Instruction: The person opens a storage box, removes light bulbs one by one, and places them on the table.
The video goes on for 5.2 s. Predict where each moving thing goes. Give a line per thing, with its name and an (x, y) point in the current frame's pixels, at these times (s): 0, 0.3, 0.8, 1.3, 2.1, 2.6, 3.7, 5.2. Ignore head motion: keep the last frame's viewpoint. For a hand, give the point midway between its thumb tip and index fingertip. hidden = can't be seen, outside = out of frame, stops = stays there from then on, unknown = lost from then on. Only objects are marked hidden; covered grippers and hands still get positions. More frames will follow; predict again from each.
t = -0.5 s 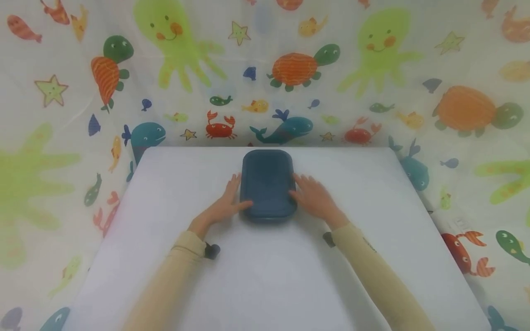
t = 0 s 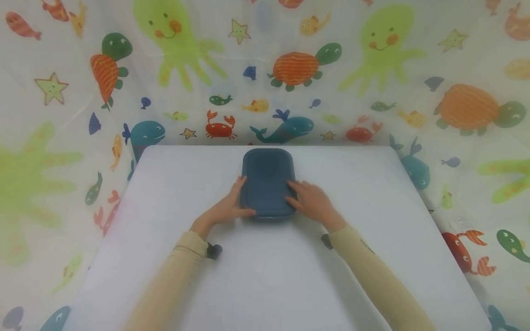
dark blue box lid: (268, 182) (268, 182) (269, 180) (269, 180) (249, 179) (225, 182) (196, 199) (199, 196)
left hand: (246, 194) (246, 196) (247, 196) (247, 195) (228, 198) (205, 206) (173, 221) (176, 220)
right hand: (283, 191) (283, 192) (282, 197) (282, 198) (263, 197) (241, 201) (209, 217) (210, 215)

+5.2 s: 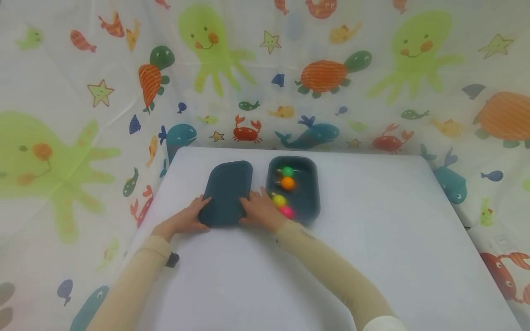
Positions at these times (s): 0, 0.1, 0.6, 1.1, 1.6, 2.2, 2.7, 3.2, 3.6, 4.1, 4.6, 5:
left hand: (204, 214) (206, 212) (238, 203) (265, 202) (271, 203) (272, 201) (272, 200) (272, 200) (271, 201) (270, 203) stops
right hand: (236, 211) (237, 211) (253, 198) (278, 195) (288, 194) (290, 178) (289, 170) (288, 167) (285, 171) (284, 173) (283, 174) (288, 172)

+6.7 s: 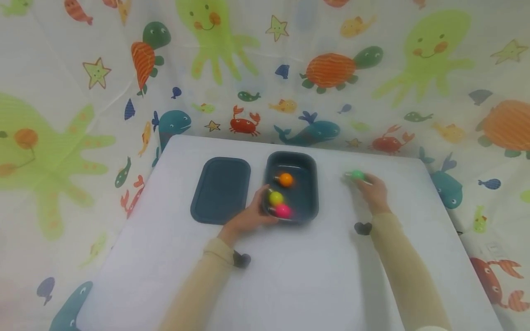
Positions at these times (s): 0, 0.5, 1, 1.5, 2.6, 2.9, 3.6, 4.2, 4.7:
right hand: (358, 177) (355, 180) (355, 181) (355, 180) (351, 165) (337, 161) (303, 159) (290, 166) (285, 175)

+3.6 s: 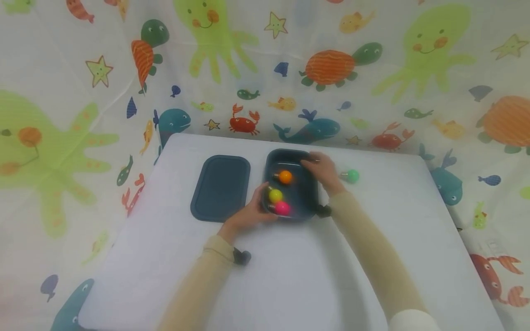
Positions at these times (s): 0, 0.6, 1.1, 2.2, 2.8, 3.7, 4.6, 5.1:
orange light bulb: (285, 177) (285, 177) (286, 176) (287, 174) (294, 169) (328, 171) (353, 183) (353, 188)
right hand: (302, 157) (290, 164) (284, 173) (284, 177) (293, 169) (326, 172) (354, 183) (353, 189)

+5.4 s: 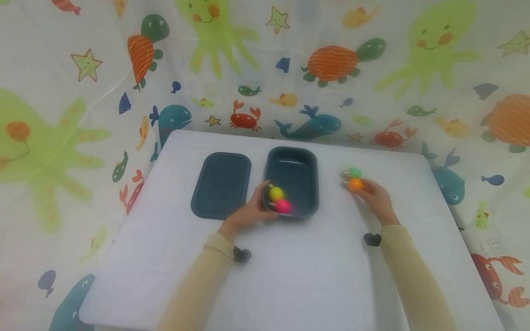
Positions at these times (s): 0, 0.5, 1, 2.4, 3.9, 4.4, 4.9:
yellow light bulb: (276, 194) (276, 194) (276, 194) (276, 194) (277, 191) (282, 183) (292, 175)
right hand: (355, 185) (356, 186) (358, 177) (303, 165) (277, 194) (280, 188) (288, 177)

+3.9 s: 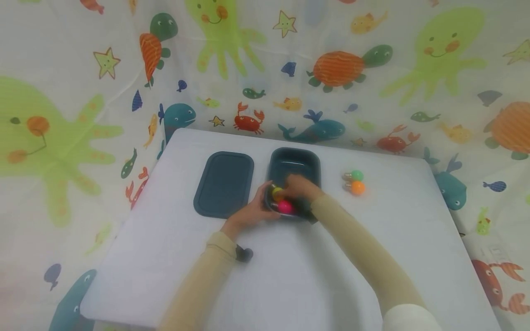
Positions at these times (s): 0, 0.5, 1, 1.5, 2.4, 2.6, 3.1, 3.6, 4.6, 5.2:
yellow light bulb: (277, 194) (283, 186) (293, 179) (305, 177) (358, 194) (362, 197) (365, 202) stops
right hand: (278, 197) (281, 191) (290, 180) (302, 176) (355, 194) (359, 196) (363, 201) (365, 199) (357, 187) (329, 177)

